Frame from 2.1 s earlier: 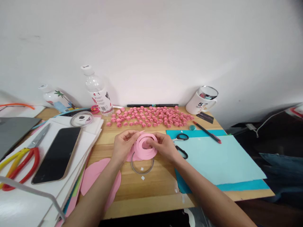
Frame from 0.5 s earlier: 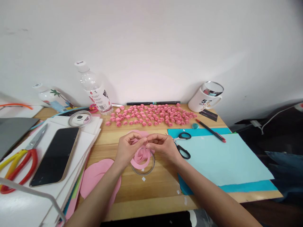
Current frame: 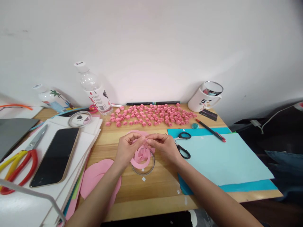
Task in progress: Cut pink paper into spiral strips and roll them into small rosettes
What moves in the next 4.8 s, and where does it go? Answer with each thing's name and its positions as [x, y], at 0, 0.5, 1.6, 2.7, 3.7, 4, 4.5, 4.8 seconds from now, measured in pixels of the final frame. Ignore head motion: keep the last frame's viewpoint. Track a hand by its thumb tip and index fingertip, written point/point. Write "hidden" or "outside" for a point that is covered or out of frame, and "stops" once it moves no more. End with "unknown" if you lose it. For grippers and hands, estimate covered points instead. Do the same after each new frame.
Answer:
right hand: [147, 141]/[147, 140] [147, 139]/[145, 139] [149, 138]/[148, 139] [148, 142]/[148, 134] [149, 140]/[148, 134] [150, 139]/[148, 134] stops

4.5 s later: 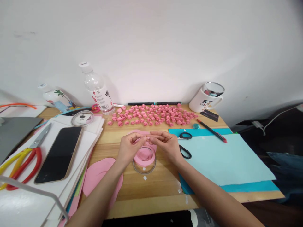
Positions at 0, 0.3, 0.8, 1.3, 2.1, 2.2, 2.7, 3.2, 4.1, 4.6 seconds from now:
right hand: [151, 139]/[150, 134] [150, 139]/[152, 134] [150, 141]/[153, 139] [150, 139]/[150, 137] [151, 139]/[153, 136] [150, 140]/[153, 138] [151, 138]/[150, 136] [151, 139]/[152, 136] stops

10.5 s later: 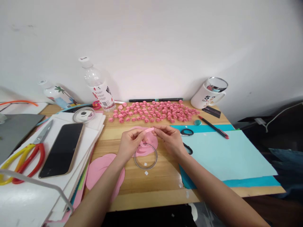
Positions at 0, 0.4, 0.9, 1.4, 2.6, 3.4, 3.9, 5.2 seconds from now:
left hand: [147, 132]/[147, 139] [147, 133]/[148, 140] [150, 136]/[149, 136] [153, 143]/[157, 131] [150, 134]/[150, 146] [151, 135]/[151, 143] [149, 134]/[149, 143] [148, 132]/[149, 141]
right hand: [155, 130]/[155, 128] [155, 131]/[156, 130] [157, 129]/[157, 126] [160, 129]/[162, 126] [158, 130]/[159, 130] [156, 131]/[158, 129] [157, 130]/[157, 128] [157, 129]/[155, 125]

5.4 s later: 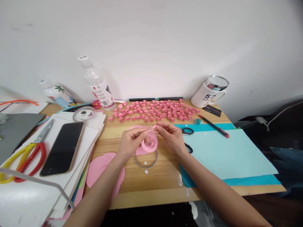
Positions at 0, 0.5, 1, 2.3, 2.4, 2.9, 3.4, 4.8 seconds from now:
left hand: [149, 132]/[149, 141] [148, 132]/[148, 141] [149, 133]/[147, 143] [148, 132]/[149, 141] [149, 132]/[149, 141] [149, 132]/[149, 141] [149, 132]/[152, 136] [150, 132]/[152, 132]

